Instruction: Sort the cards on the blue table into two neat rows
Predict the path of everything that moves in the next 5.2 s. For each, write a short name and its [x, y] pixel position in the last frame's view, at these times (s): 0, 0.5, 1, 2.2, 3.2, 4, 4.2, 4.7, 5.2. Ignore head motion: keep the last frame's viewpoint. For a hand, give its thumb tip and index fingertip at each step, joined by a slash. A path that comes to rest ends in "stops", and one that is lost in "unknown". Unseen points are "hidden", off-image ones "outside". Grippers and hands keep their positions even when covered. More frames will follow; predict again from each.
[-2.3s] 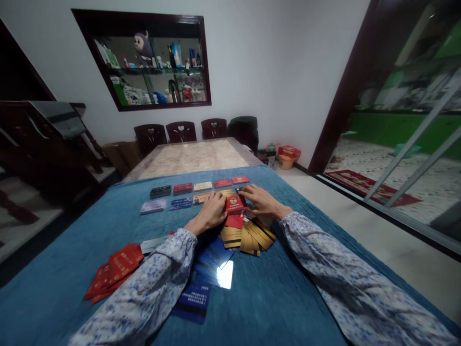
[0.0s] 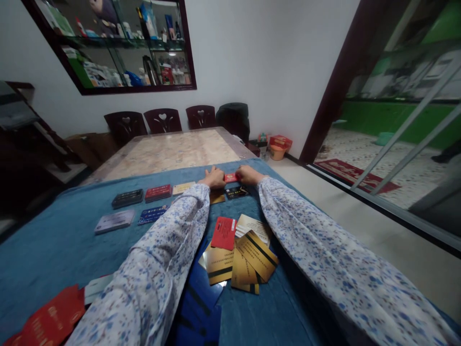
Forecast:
gold card: [253, 227] [253, 227] [253, 227] [246, 221] [247, 225] stops
left hand: [224, 184]/[224, 182] [224, 184]/[226, 179] [225, 190]/[231, 186] [239, 251]/[256, 238] [243, 253]/[244, 250] [232, 237]/[241, 236] [231, 236]/[238, 240] [230, 234]/[239, 232] [234, 237]/[242, 234]
right hand: [241, 180]/[237, 179] [242, 181]/[236, 179] [245, 187]/[240, 185] [258, 224]/[252, 223] [256, 269]/[251, 252] [262, 239]/[257, 241] [263, 238]/[257, 238] [264, 233]/[263, 237] [261, 227]/[256, 222]

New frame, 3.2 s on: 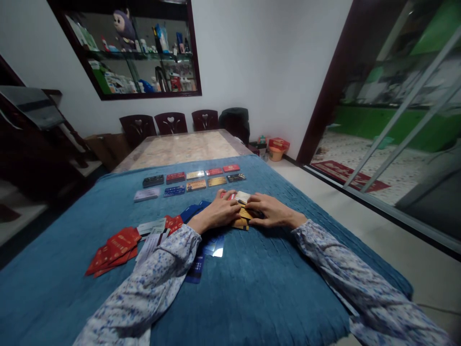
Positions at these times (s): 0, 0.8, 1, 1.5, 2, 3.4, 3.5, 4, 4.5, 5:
left hand: [239, 215]/[240, 214] [231, 205]/[238, 205] [231, 204]/[236, 207] [231, 203]/[236, 202] [233, 205]/[239, 203] [224, 202]/[232, 193] [224, 203]/[233, 193] [225, 205]/[233, 190] stops
right hand: [248, 222]/[245, 214] [253, 206]/[250, 208] [254, 206]/[250, 207] [254, 202]/[254, 205] [251, 195]/[248, 193] [250, 198]/[243, 197] [250, 200]/[243, 197] [250, 201]/[244, 192] stops

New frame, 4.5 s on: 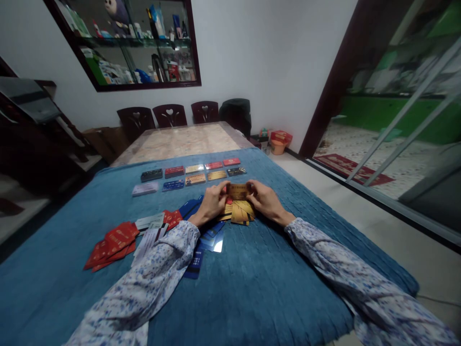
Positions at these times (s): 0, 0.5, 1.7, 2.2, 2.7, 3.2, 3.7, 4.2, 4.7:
gold card: [238, 191] [238, 191] [223, 180] [218, 174] stops
left hand: [224, 196]/[231, 184] [226, 199]/[231, 183] [216, 188]/[216, 182] [210, 182]/[211, 178] stops
right hand: [249, 196]/[244, 187] [249, 198]/[244, 184] [233, 186]/[230, 180] [228, 180]/[225, 175] [226, 179]/[223, 177] [226, 178]/[223, 177] [227, 178]/[224, 176] stops

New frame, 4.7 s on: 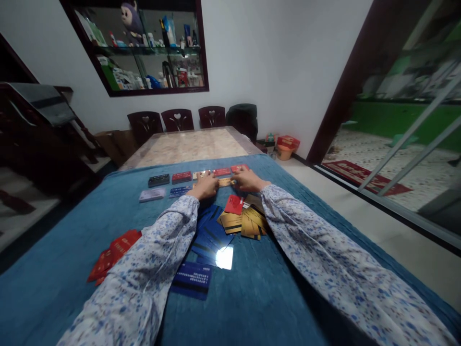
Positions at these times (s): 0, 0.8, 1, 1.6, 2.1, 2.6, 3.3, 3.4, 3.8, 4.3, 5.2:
dark blue card: [210, 212] [210, 212] [199, 213] [202, 216] [203, 213] [202, 213] [201, 206] [200, 205] [199, 204] stops
left hand: [214, 189]/[218, 187] [198, 206]/[205, 203] [191, 215]/[198, 214] [190, 222]/[202, 216] [195, 221]/[201, 214] [195, 221]/[199, 218] [190, 210]/[197, 211] [188, 208]/[197, 208] [186, 208]/[195, 200] [186, 210]/[193, 199] [189, 212]/[192, 196]
right hand: [236, 188]/[230, 182] [214, 204]/[208, 202] [208, 210]/[202, 210] [211, 216]/[204, 214] [213, 216]/[206, 210] [214, 214]/[208, 210] [210, 200]/[207, 202] [210, 199]/[206, 200] [212, 198]/[207, 196] [215, 202]/[205, 193] [212, 206]/[205, 191]

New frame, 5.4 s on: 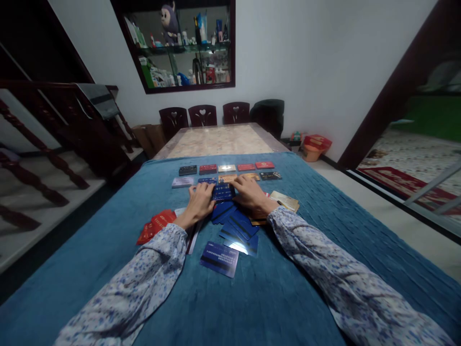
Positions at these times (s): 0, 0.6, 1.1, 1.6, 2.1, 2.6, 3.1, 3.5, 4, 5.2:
dark blue card: [223, 191] [212, 188] [206, 184] [206, 181] [206, 180] [207, 180] [207, 180] [206, 180] stops
left hand: [213, 200]/[216, 187] [201, 198]/[207, 188] [195, 191]/[202, 184] [197, 188]/[202, 184] [198, 188]/[201, 186] [197, 188]/[200, 186] [197, 188]/[201, 185] [197, 187]/[200, 183] [196, 188]/[201, 182] [176, 221]/[186, 211]
right hand: [234, 198]/[229, 184] [223, 196]/[220, 186] [215, 190]/[215, 183] [215, 188]/[215, 182] [216, 187]/[216, 183] [217, 185]/[215, 183] [217, 186]/[217, 183] [215, 186]/[215, 181] [215, 185]/[213, 183] [205, 219]/[193, 220]

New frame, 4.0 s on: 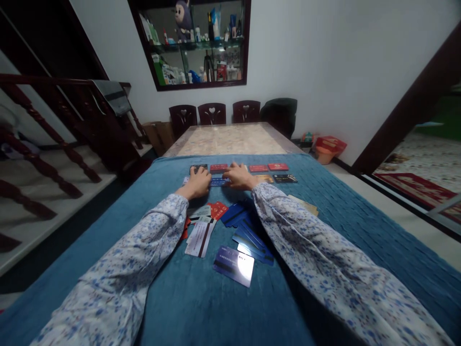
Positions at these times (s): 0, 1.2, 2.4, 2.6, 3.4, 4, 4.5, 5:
pale lavender card with magnetic stripe: [200, 237] [200, 237] [208, 219] [208, 217] [207, 215] [206, 208] stops
left hand: [206, 187]/[211, 181] [186, 220]/[197, 210] [206, 232]/[206, 224] [205, 229]/[206, 224] [201, 226]/[204, 228] [193, 213]/[199, 213] [192, 215]/[201, 207] [194, 216]/[202, 203]
right hand: [227, 184]/[224, 182] [216, 220]/[204, 220] [220, 219]/[214, 216] [219, 218]/[213, 214] [219, 217]/[214, 212] [217, 202]/[214, 203] [218, 206]/[210, 201] [219, 210]/[210, 199]

